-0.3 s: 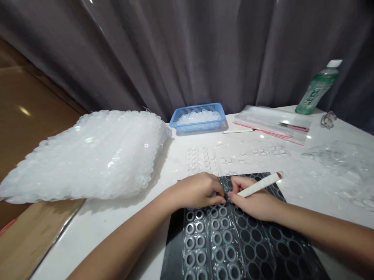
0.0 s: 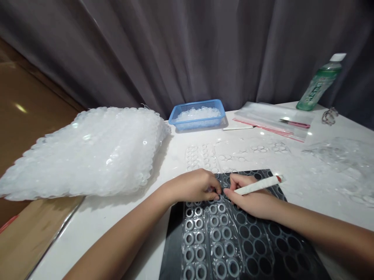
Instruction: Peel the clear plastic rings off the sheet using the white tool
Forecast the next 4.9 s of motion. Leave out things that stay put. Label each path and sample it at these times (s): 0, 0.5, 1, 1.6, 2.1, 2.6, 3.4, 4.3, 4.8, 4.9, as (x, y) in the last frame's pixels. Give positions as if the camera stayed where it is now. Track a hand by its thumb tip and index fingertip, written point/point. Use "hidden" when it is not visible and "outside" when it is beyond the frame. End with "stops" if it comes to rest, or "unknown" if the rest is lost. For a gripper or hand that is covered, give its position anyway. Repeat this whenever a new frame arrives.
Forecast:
white pen-shaped tool: (256, 186) (255, 187) (255, 188) (264, 191) (262, 199) (273, 199) (272, 215) (273, 217) (281, 219) (284, 217)
bunch of clear plastic rings: (212, 190) (211, 190) (214, 191) (210, 188) (217, 199) (198, 192) (218, 221) (222, 234) (205, 235) (215, 246)
left hand: (218, 198)/(223, 198) (214, 199)/(223, 199) (222, 197)/(222, 201) (215, 198)/(225, 193) (225, 215)/(225, 207) (207, 199)/(205, 201) (228, 227)/(228, 228) (238, 248)/(234, 234) (228, 243)/(216, 247) (242, 270)/(223, 254)
right hand: (228, 191)/(237, 194) (227, 191)/(236, 194) (229, 191)/(236, 194) (232, 199)/(243, 203) (229, 201)/(240, 205) (233, 203)/(243, 207) (237, 214)/(246, 218) (240, 225)/(252, 228) (243, 228)/(257, 233) (245, 233)/(259, 237)

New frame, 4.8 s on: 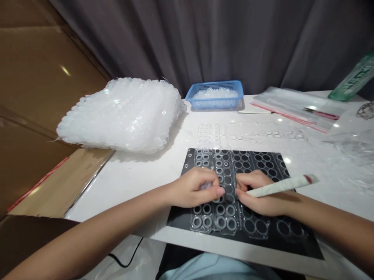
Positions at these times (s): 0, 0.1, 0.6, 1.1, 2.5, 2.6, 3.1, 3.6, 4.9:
white pen-shaped tool: (276, 187) (279, 185) (272, 193) (277, 190) (272, 195) (272, 192) (259, 174) (257, 171) (259, 206)
bunch of clear plastic rings: (206, 186) (213, 196) (220, 208) (204, 213) (212, 222) (203, 171) (219, 81) hidden hidden
left hand: (225, 193)/(213, 197) (233, 214)/(219, 204) (230, 216)/(232, 208) (211, 222)/(211, 225) (235, 228)/(231, 220) (227, 180)/(220, 176) (226, 84)/(222, 84) (224, 81)/(226, 74) (225, 231)/(220, 230)
right hand: (239, 191)/(251, 195) (240, 194)/(252, 197) (239, 200)/(248, 203) (240, 202)/(254, 204) (240, 214)/(252, 215) (239, 213)/(251, 213) (223, 195)/(236, 189) (226, 195)/(239, 187) (231, 212)/(241, 218)

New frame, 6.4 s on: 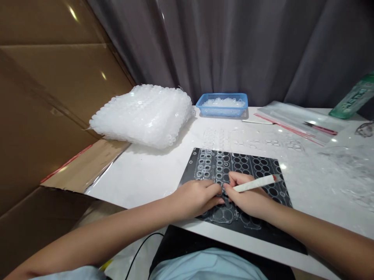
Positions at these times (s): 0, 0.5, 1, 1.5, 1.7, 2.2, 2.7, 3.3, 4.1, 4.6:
white pen-shaped tool: (253, 184) (259, 180) (253, 181) (255, 173) (252, 175) (257, 169) (252, 169) (252, 152) (245, 152) (245, 150)
left hand: (222, 201)/(217, 196) (212, 174)/(201, 181) (217, 186)/(212, 187) (214, 169)/(210, 170) (219, 179)/(216, 178) (211, 152)/(208, 160) (219, 171)/(217, 172) (215, 153)/(213, 153) (209, 133)/(204, 143) (218, 161)/(217, 160)
right hand: (227, 186)/(236, 191) (227, 179)/(237, 185) (227, 178)/(233, 182) (227, 170)/(235, 176) (225, 171)/(233, 176) (226, 166)/(233, 171) (225, 165)/(232, 170) (224, 155)/(231, 158) (224, 157)/(230, 159) (224, 152)/(229, 155)

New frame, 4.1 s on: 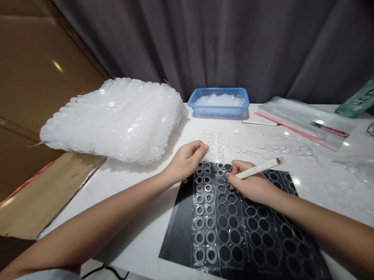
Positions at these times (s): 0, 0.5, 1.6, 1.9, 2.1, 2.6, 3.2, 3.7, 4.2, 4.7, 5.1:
white pen-shaped tool: (256, 170) (255, 166) (244, 157) (246, 148) (245, 149) (242, 146) (242, 145) (242, 135) (239, 138) (241, 132) (240, 132)
left hand: (209, 147)/(203, 160) (222, 180)/(220, 177) (207, 146)/(207, 154) (216, 156)/(206, 161) (217, 162)/(217, 161) (203, 129)/(200, 139) (217, 157)/(215, 156) (211, 144)/(216, 140) (215, 147)/(214, 149) (214, 138)/(212, 138) (218, 145)/(215, 144)
right hand: (229, 175)/(237, 178) (228, 168)/(235, 172) (225, 162)/(230, 164) (225, 153)/(230, 155) (224, 154)/(229, 157) (225, 154)/(229, 155) (223, 149)/(228, 151) (226, 143)/(228, 144) (224, 145)/(227, 146) (225, 137)/(228, 139) (224, 139)/(227, 140)

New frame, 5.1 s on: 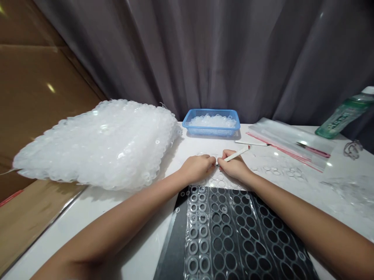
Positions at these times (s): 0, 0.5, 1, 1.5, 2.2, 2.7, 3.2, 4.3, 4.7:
white pen-shaped tool: (236, 155) (239, 149) (239, 150) (234, 150) (236, 152) (227, 159) (232, 158) (255, 145) (249, 145)
bunch of clear plastic rings: hidden hidden hidden hidden (205, 153) (203, 149) (204, 152) (201, 146) (202, 146)
left hand: (215, 167)/(212, 166) (209, 147)/(203, 156) (213, 162)/(210, 162) (212, 156)/(210, 158) (209, 149)/(206, 153) (212, 146)/(214, 150) (212, 155)/(213, 159) (215, 142)/(218, 144) (208, 138)/(208, 143)
right hand: (220, 161)/(224, 162) (222, 155)/(225, 157) (221, 154)/(225, 156) (220, 157)/(224, 158) (221, 156)/(225, 157) (216, 156)/(216, 155) (219, 155)/(219, 155) (227, 147)/(230, 144) (226, 137)/(221, 142)

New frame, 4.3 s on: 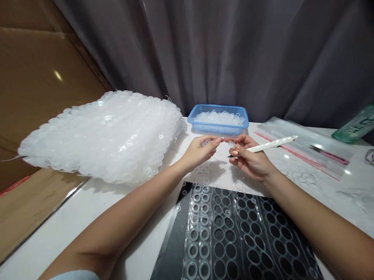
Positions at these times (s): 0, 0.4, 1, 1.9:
white pen-shaped tool: (268, 145) (259, 145) (245, 147) (239, 153)
left hand: (222, 140)/(225, 142) (214, 135)/(214, 140) (219, 153)/(219, 154) (208, 105)/(206, 107)
right hand: (235, 146)/(238, 143) (234, 135)/(228, 140) (224, 146)/(231, 153) (221, 147)/(226, 154)

